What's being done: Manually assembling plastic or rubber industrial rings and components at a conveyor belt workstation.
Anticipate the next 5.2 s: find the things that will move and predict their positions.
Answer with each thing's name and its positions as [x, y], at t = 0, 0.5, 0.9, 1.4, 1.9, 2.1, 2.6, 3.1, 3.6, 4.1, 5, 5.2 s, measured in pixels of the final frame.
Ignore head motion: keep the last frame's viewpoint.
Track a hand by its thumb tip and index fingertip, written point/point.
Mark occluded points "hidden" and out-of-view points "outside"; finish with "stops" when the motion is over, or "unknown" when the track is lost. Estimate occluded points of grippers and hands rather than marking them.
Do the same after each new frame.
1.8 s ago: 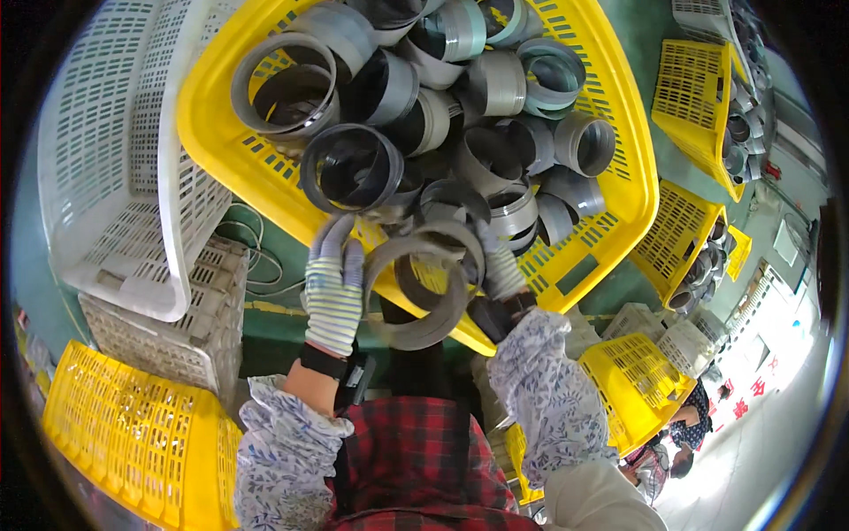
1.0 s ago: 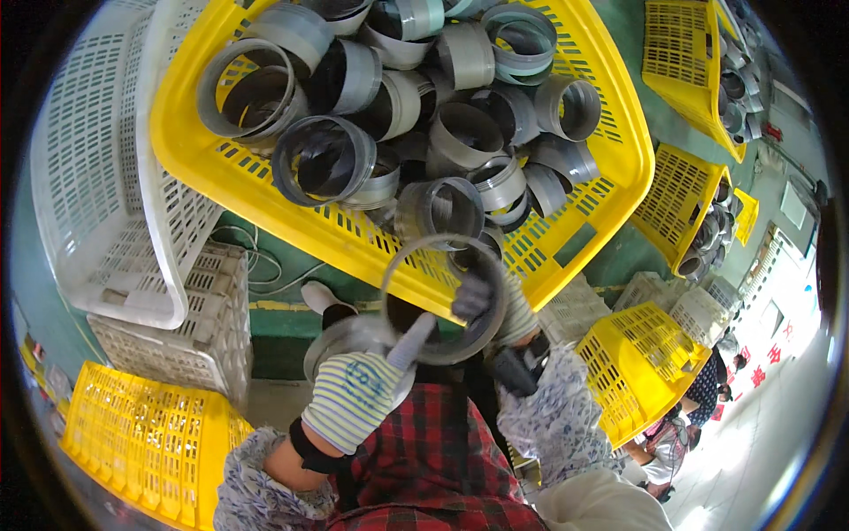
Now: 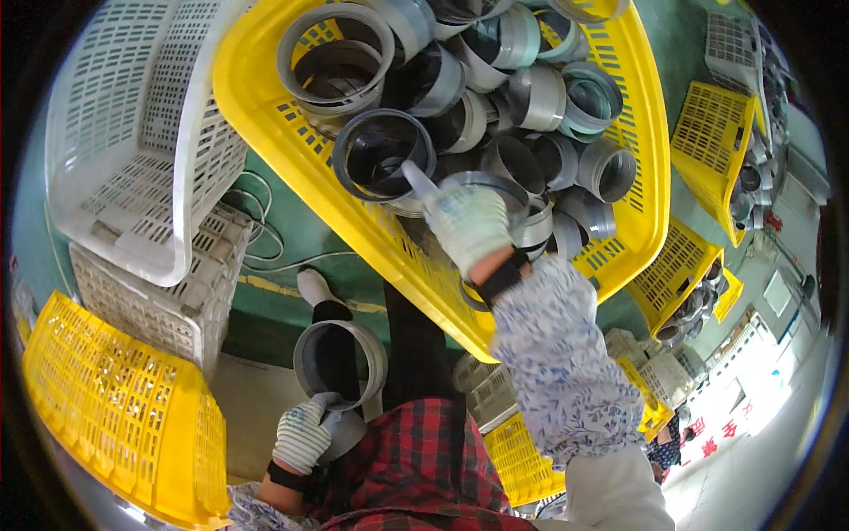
light gray ring: [340, 433] [338, 436] [345, 433] [337, 439] [310, 491] [305, 508] [299, 482] [306, 527] [264, 489] [265, 497] hidden hidden
gray ring: [340, 365] [323, 365] [322, 366] [302, 379] [266, 465] [273, 499] [287, 487] [298, 490] stops
blue-gray ring: [483, 206] [496, 173] [451, 166] [403, 160] [317, 444] [251, 499] outside [208, 482] [204, 477] [218, 474] stops
wide blue-gray ring: [383, 155] [567, 80] [312, 61] [350, 66] [293, 418] [276, 495] outside [241, 480] [249, 478] stops
ribbed light gray ring: hidden hidden hidden hidden hidden hidden hidden hidden hidden hidden [343, 30] [394, 21]
left hand: [336, 414]/[331, 396] [327, 417]/[323, 400] [326, 417]/[323, 403] [309, 427]/[307, 413] [289, 494]/[282, 490] [290, 515]/[288, 512] [286, 493]/[291, 490] outside/[300, 525] [259, 498]/[253, 497] [274, 498]/[263, 502] [334, 430]/[338, 422] [405, 371]/[419, 354]
right hand: [438, 204]/[422, 173] [531, 131]/[545, 118] [356, 99]/[350, 63] [371, 126]/[408, 115] [337, 456]/[328, 448] [294, 518]/[289, 519] outside [236, 490]/[234, 483] [217, 481]/[219, 480] [211, 528]/outside [398, 102]/[369, 44] [388, 25]/outside

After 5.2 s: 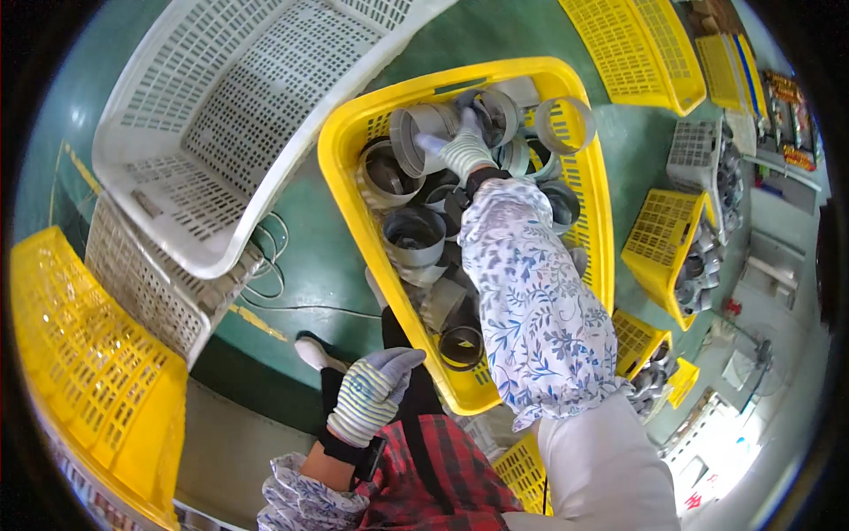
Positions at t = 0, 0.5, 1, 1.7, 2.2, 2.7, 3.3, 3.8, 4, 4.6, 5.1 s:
ribbed light gray ring: [424, 138] [404, 237] [348, 232] [323, 291] [272, 372] [309, 505] [367, 523] outside outside hidden hidden
dark gray ring: hidden [439, 128] [394, 150] [358, 310] [309, 381] [318, 462] [352, 490] [335, 502] [283, 496] [324, 460] [328, 466]
teal-gray ring: [491, 117] [491, 117] [491, 117] [441, 126] [495, 186] [541, 245] outside outside outside outside outside
translucent gray ring: [565, 125] [565, 125] [565, 125] [565, 125] [518, 130] [507, 193] [293, 530] outside [278, 528] outside [279, 508]
left hand: [404, 372]/[419, 355] [368, 253]/[355, 241] [339, 243]/[339, 230] [313, 327]/[318, 315] [285, 398]/[286, 387] [292, 517]/[301, 497] outside/[356, 522] outside outside/[306, 529] [319, 514]/[326, 503] [324, 520]/[330, 508]
right hand: [421, 140]/[467, 110] [395, 303]/[383, 279] [404, 154]/[406, 139] [454, 104]/[463, 106] [551, 146]/[562, 142] [545, 203]/[548, 189] outside outside outside outside outside

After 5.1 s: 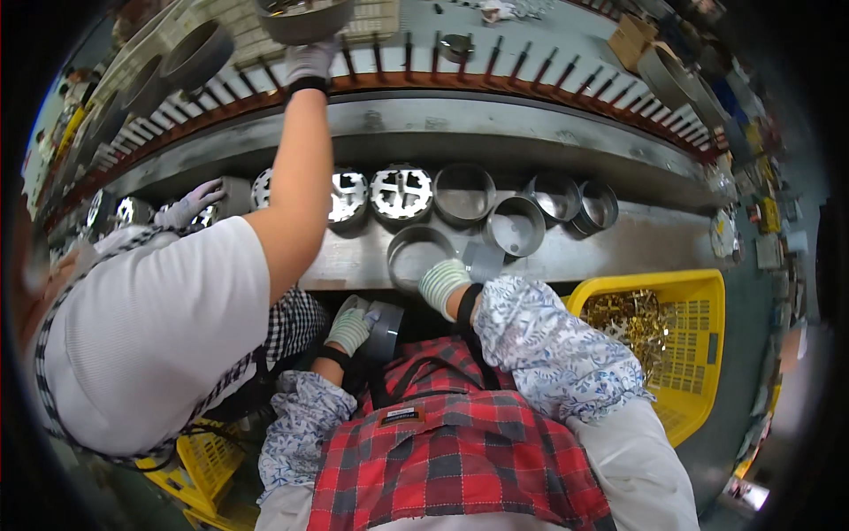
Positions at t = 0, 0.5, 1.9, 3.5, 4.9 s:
ribbed light gray ring: hidden [371, 323] [384, 327] [286, 258] [360, 279]
dark gray ring: [381, 332] [394, 330] [460, 306] [416, 256] [416, 256]
teal-gray ring: [483, 262] [562, 226] [555, 248] stops
translucent gray ring: [422, 259] [481, 256] stops
notched metal wheel insert: hidden hidden hidden [576, 398] [345, 268]
left hand: [376, 315]/[368, 314] [370, 309]/[370, 319] [337, 306]/[355, 305] [189, 225]/[184, 217] [330, 268]/[319, 249]
right hand: [428, 289]/[427, 287] [555, 210]/[555, 208] [486, 347]/[489, 339] [558, 409]/[571, 411] [355, 241]/[352, 231]

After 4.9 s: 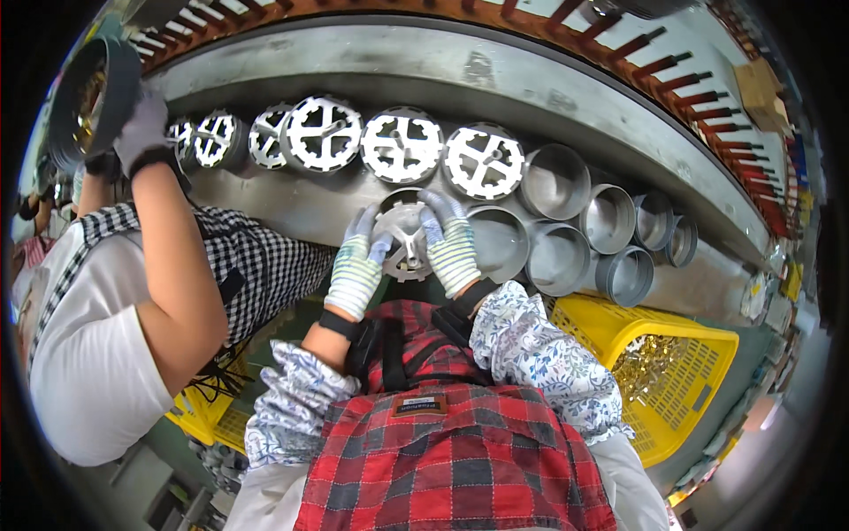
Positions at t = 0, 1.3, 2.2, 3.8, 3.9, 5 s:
ribbed light gray ring: [405, 226] [422, 241] [408, 223] hidden hidden hidden
left hand: [386, 237]/[374, 206] [391, 230]/[389, 203] [423, 233]/[410, 221] [221, 3]/[223, 0] [207, 4]/[209, 2] [259, 50]/[260, 43]
right hand: [427, 212]/[425, 196] [431, 209]/[429, 198] [525, 239]/[522, 223] [599, 422]/[602, 414] [600, 426]/[603, 417] [581, 373]/[582, 369]

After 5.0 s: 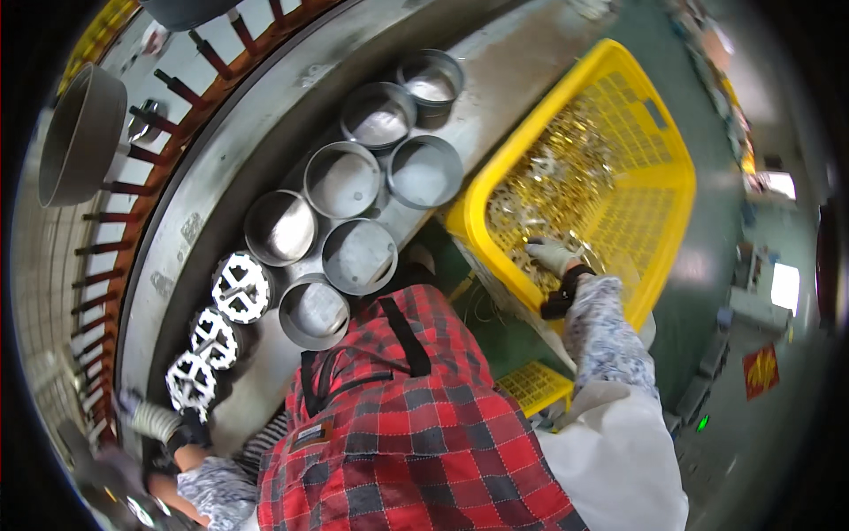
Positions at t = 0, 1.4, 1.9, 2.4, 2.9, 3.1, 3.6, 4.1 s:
dark gray ring: [314, 313] [274, 357] [271, 358] [270, 359] [272, 355] [274, 354] [281, 350] [288, 343]
notched metal wheel insert: hidden [265, 366] [282, 351] [283, 352] [283, 347] [285, 346] [288, 343] [294, 338]
left hand: [127, 389]/[124, 383] [273, 380]/[272, 365] [285, 367]/[271, 352] [282, 368]/[267, 353] [282, 362]/[266, 350] [282, 359]/[265, 348] [292, 357]/[277, 346] [305, 348]/[284, 340]
right hand: [528, 245]/[529, 237] [278, 368]/[265, 359] [279, 363]/[272, 357] [281, 363]/[274, 358] [281, 356]/[272, 351] [281, 354]/[269, 349] [276, 346]/[279, 341] [277, 343]/[279, 339]

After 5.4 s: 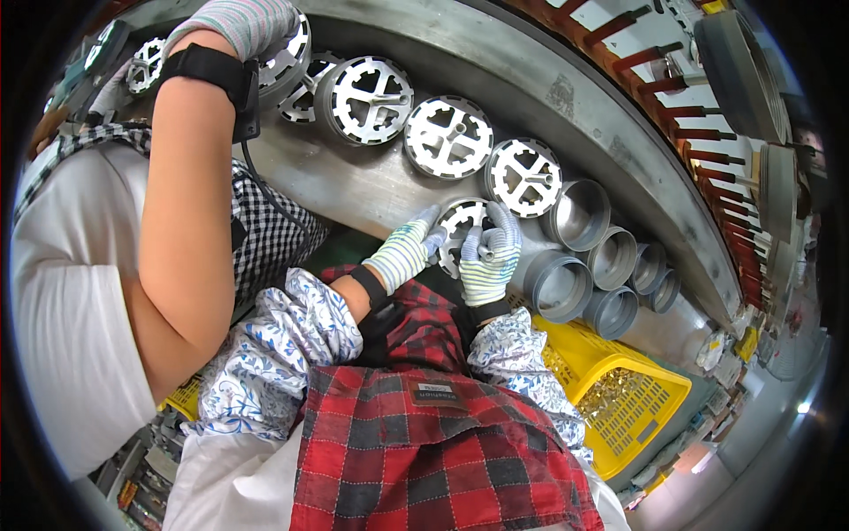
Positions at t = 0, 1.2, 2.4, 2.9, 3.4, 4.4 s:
dark gray ring: [467, 238] [464, 238] [452, 230] [432, 201] [461, 228] [461, 228]
notched metal wheel insert: [466, 238] [464, 238] [451, 228] [426, 194] [452, 223] [452, 223]
left hand: [441, 235]/[436, 211] [441, 237]/[436, 211] [413, 229]/[410, 227] [387, 203]/[391, 209] [378, 189]/[375, 169] [525, 283]/[504, 255]
right hand: [476, 231]/[481, 237] [475, 231]/[482, 227] [465, 259]/[479, 235] [613, 408]/[612, 403] [509, 385]/[518, 378] [495, 385]/[497, 379]

